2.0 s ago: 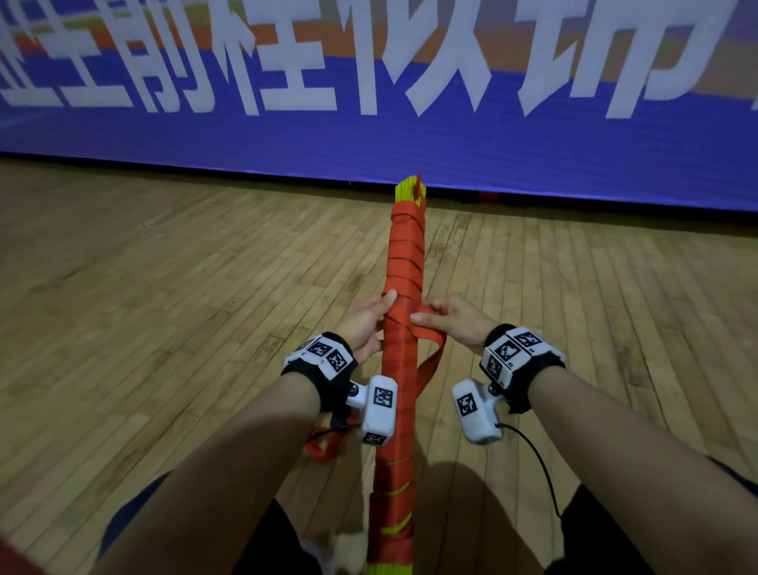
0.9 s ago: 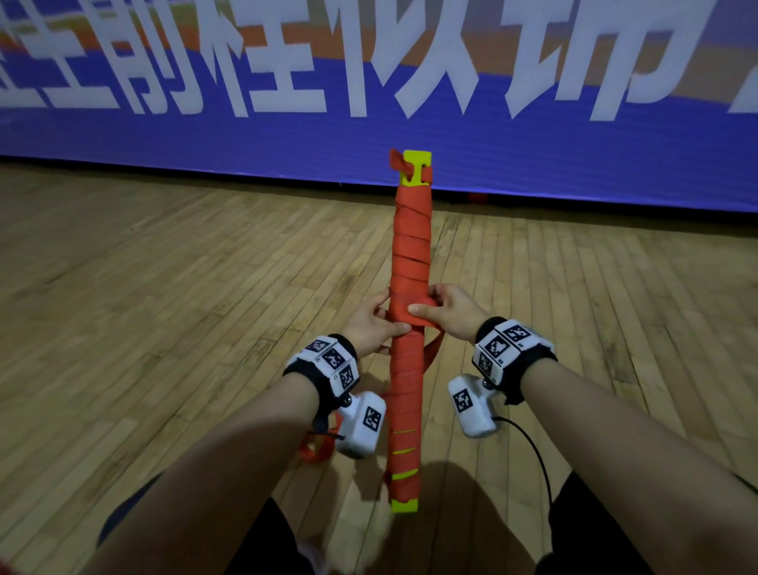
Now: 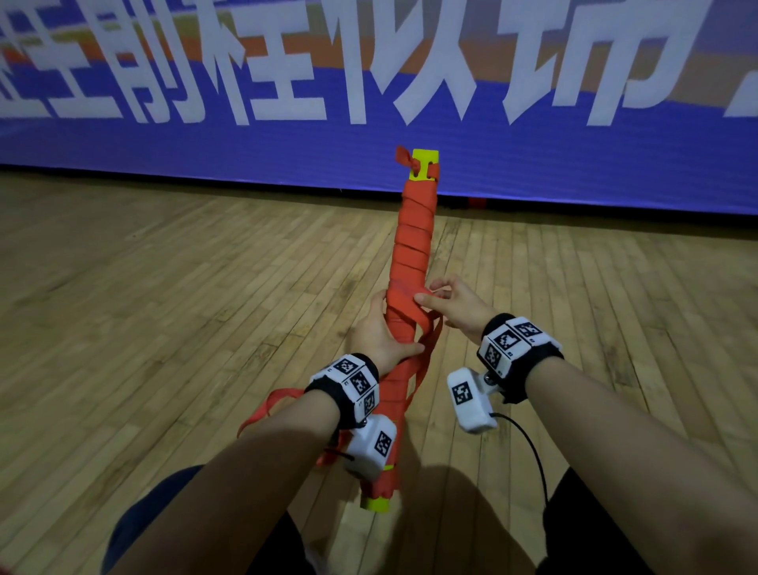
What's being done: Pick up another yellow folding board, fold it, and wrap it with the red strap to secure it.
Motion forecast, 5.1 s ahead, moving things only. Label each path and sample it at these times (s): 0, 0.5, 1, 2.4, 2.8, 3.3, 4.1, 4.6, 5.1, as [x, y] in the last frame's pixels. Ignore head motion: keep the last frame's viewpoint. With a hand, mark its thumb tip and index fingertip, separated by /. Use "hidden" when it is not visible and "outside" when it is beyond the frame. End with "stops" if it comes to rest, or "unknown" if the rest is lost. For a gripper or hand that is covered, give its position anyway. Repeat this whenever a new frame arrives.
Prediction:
yellow folding board bundle wrapped in red strap: [403, 326] [392, 328] [389, 324] [382, 330] [380, 335] [387, 327] [390, 327] [396, 345] [389, 338]
left hand: [426, 346]/[390, 290] [416, 343]/[379, 289] [414, 336]/[376, 285] [404, 357]/[374, 299] [402, 350]/[376, 320] [411, 351]/[386, 316] [407, 343]/[382, 300] [403, 340]/[389, 303] [397, 341]/[377, 296]
right hand: [414, 294]/[427, 288] [408, 304]/[410, 303] [397, 315]/[409, 311] [406, 296]/[407, 307] [400, 304]/[402, 306] [397, 307]/[403, 307] [397, 308]/[395, 294] [401, 312]/[417, 300] [410, 310]/[411, 307]

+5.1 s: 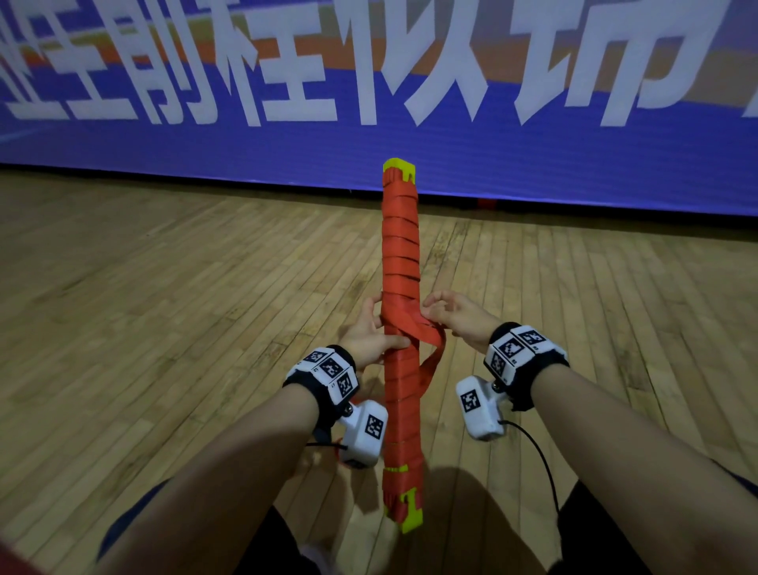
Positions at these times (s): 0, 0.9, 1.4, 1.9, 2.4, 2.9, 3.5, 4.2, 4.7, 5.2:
yellow folding board bundle wrapped in red strap: [402, 338] [391, 335] [362, 336] [375, 341] [378, 335] [372, 337] [378, 332] [385, 339] [387, 332] [387, 318]
left hand: [409, 341]/[389, 296] [401, 336]/[376, 292] [370, 336]/[348, 293] [375, 342]/[373, 312] [375, 330]/[379, 309] [389, 342]/[372, 313] [394, 320]/[381, 310] [403, 315]/[393, 310] [390, 316]/[390, 310] [385, 313]/[378, 301]
right hand: [422, 310]/[423, 308] [411, 317]/[415, 329] [390, 306]/[402, 318] [396, 312]/[388, 310] [397, 313]/[389, 309] [388, 316]/[385, 318] [389, 323]/[391, 324] [389, 321]/[401, 323] [390, 324]/[383, 321] [392, 328]/[391, 317]

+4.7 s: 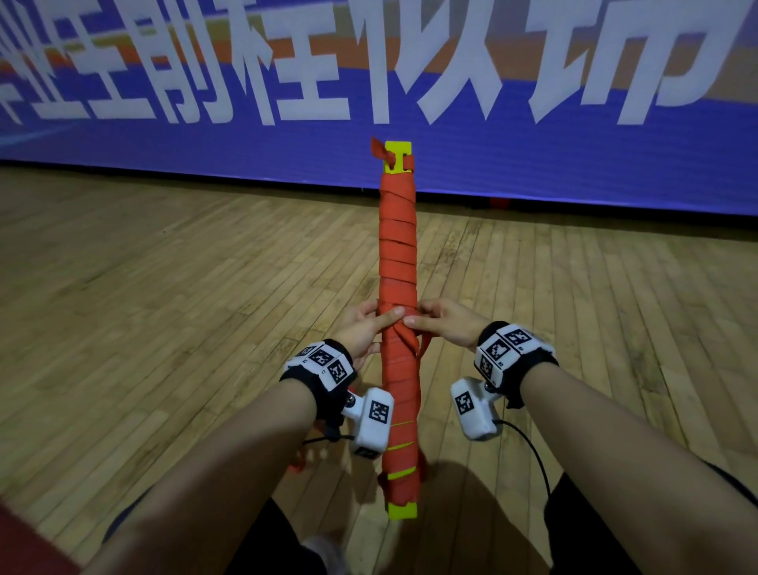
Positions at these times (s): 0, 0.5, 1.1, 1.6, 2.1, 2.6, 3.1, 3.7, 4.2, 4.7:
yellow folding board bundle wrapped in red strap: [399, 327] [399, 314] [397, 332] [388, 320] [385, 322] [393, 332] [395, 331] [396, 329] [382, 322] [386, 331]
left hand: [403, 311]/[403, 305] [398, 308]/[391, 297] [399, 304]/[397, 298] [391, 297]/[382, 291] [390, 300]/[378, 294] [397, 303]/[383, 300] [401, 308]/[389, 299] [401, 306]/[400, 296] [386, 309]/[385, 299] [387, 310]/[389, 298]
right hand: [403, 319]/[396, 316] [405, 323]/[403, 313] [407, 321]/[400, 311] [404, 332]/[404, 329] [406, 325]/[409, 327] [425, 301]/[430, 305] [423, 308]/[426, 310] [415, 322]/[410, 320] [412, 325]/[420, 326] [404, 324]/[396, 316]

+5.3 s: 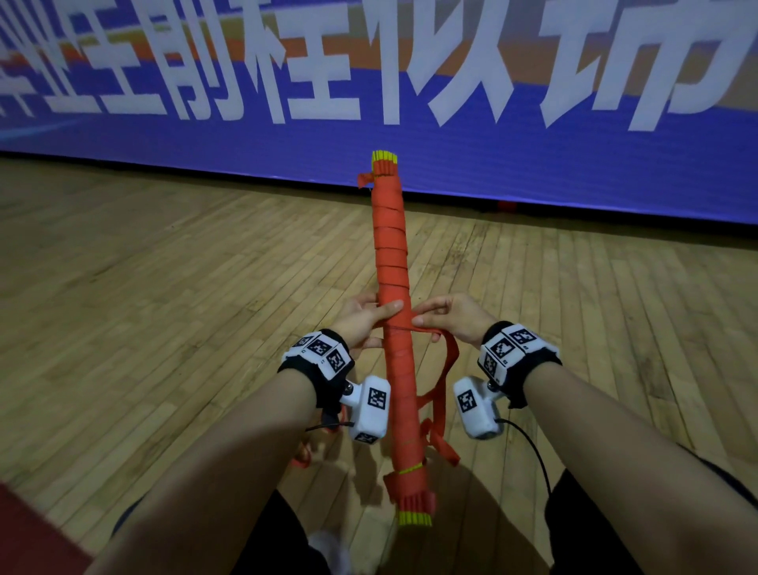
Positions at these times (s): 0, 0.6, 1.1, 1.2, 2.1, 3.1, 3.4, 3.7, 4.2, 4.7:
yellow folding board bundle wrapped in red strap: [397, 332] [403, 337] [410, 331] [411, 331] [403, 341] [388, 323] [386, 318] [378, 316] [377, 314] [402, 331]
left hand: [402, 304]/[397, 301] [419, 308]/[406, 294] [410, 300]/[410, 290] [410, 300]/[409, 292] [412, 307]/[389, 290] [399, 304]/[375, 283] [397, 303]/[373, 281] [390, 305]/[363, 283] [387, 303]/[363, 281] [416, 305]/[406, 291]
right hand: [414, 322]/[409, 314] [417, 324]/[417, 318] [428, 324]/[420, 312] [428, 323]/[422, 312] [420, 339]/[427, 316] [422, 320]/[438, 331] [422, 308]/[429, 338] [416, 319]/[433, 334] [420, 334]/[417, 339] [420, 327]/[422, 329]

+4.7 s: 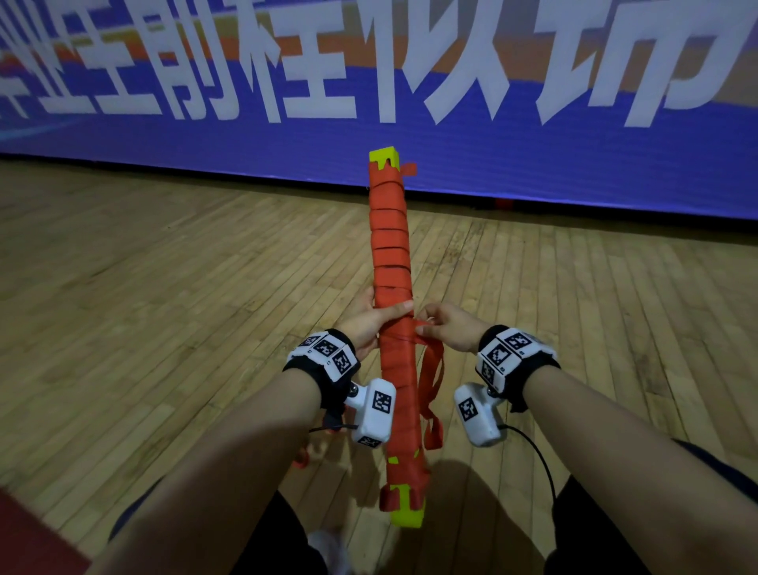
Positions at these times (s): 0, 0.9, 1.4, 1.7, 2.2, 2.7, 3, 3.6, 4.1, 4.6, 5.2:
left hand: [411, 305]/[401, 290] [409, 306]/[391, 290] [403, 299]/[406, 288] [403, 300]/[407, 292] [412, 309]/[406, 288] [408, 306]/[388, 283] [406, 312]/[390, 291] [405, 308]/[389, 289] [395, 305]/[384, 287] [393, 311]/[389, 292] [409, 316]/[394, 288]
right hand: [415, 327]/[417, 328] [419, 329]/[419, 335] [420, 323]/[410, 323] [421, 325]/[412, 329] [417, 321]/[417, 326] [416, 320]/[420, 321] [415, 326]/[430, 323] [434, 336]/[434, 325] [424, 320]/[429, 329] [423, 333]/[423, 337] [419, 330]/[426, 327]

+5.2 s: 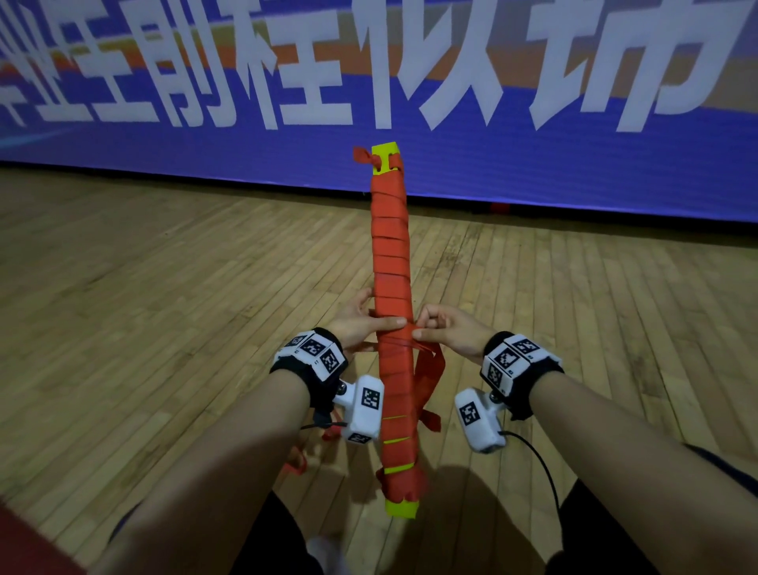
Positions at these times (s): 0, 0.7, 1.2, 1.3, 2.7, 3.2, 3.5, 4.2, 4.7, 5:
yellow folding board bundle wrapped in red strap: [394, 328] [392, 321] [400, 320] [400, 322] [400, 317] [402, 315] [398, 323] [409, 320] [406, 334] [420, 338]
left hand: [405, 320]/[390, 292] [401, 324]/[383, 299] [414, 328]/[396, 302] [418, 330]/[392, 301] [408, 325]/[398, 300] [407, 317]/[392, 292] [400, 314]/[391, 290] [410, 319]/[397, 289] [430, 327]/[401, 304] [429, 330]/[414, 308]
right hand: [415, 334]/[422, 331] [407, 332]/[410, 328] [414, 335]/[413, 335] [411, 338]/[415, 336] [412, 328]/[421, 329] [405, 344]/[421, 334] [411, 335]/[419, 340] [416, 339]/[420, 327] [410, 350]/[427, 338] [428, 354]/[425, 341]

